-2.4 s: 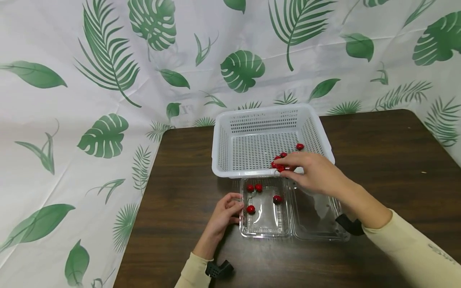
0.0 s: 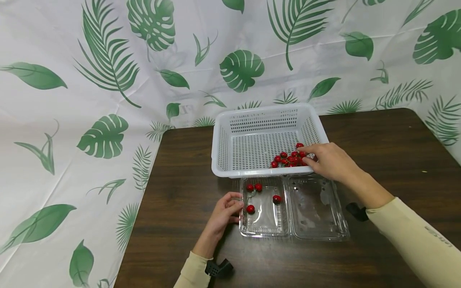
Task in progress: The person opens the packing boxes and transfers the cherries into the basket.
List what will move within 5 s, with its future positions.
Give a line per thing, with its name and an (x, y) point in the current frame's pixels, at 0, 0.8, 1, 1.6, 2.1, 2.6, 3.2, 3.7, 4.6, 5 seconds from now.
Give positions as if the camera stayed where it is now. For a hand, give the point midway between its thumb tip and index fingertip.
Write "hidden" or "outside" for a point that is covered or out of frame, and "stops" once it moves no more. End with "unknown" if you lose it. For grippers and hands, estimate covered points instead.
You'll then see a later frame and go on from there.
red cherry: (277, 199) hidden hidden hidden hidden hidden hidden hidden (278, 172) (291, 156)
red cherry: (251, 209) (251, 209) (251, 209) (250, 209) hidden hidden hidden hidden (272, 172) (286, 155)
right hand: (303, 155) (270, 195) (272, 204) (261, 210) (256, 212) (260, 213) (267, 216) (263, 211) (272, 176) (288, 157)

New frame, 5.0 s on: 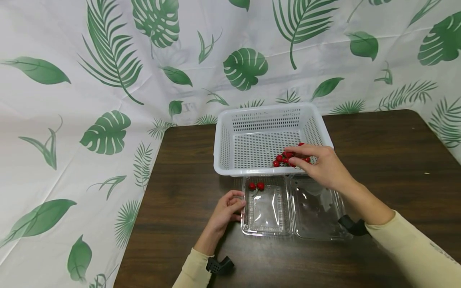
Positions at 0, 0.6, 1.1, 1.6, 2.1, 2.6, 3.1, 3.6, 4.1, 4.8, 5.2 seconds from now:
right hand: (291, 157) (295, 154) (295, 156) (299, 159) (298, 159) (265, 193) (256, 198) (257, 200) (265, 197) stops

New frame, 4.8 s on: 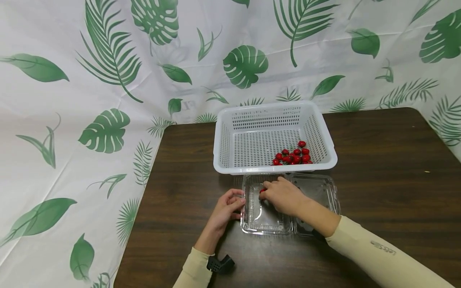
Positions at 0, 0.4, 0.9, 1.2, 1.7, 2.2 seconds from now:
pair of red cherries: (263, 190) (263, 188) (273, 170) (285, 155) (298, 147) (304, 146)
right hand: (267, 200) (266, 198) (275, 180) (284, 166) (299, 156) (305, 156)

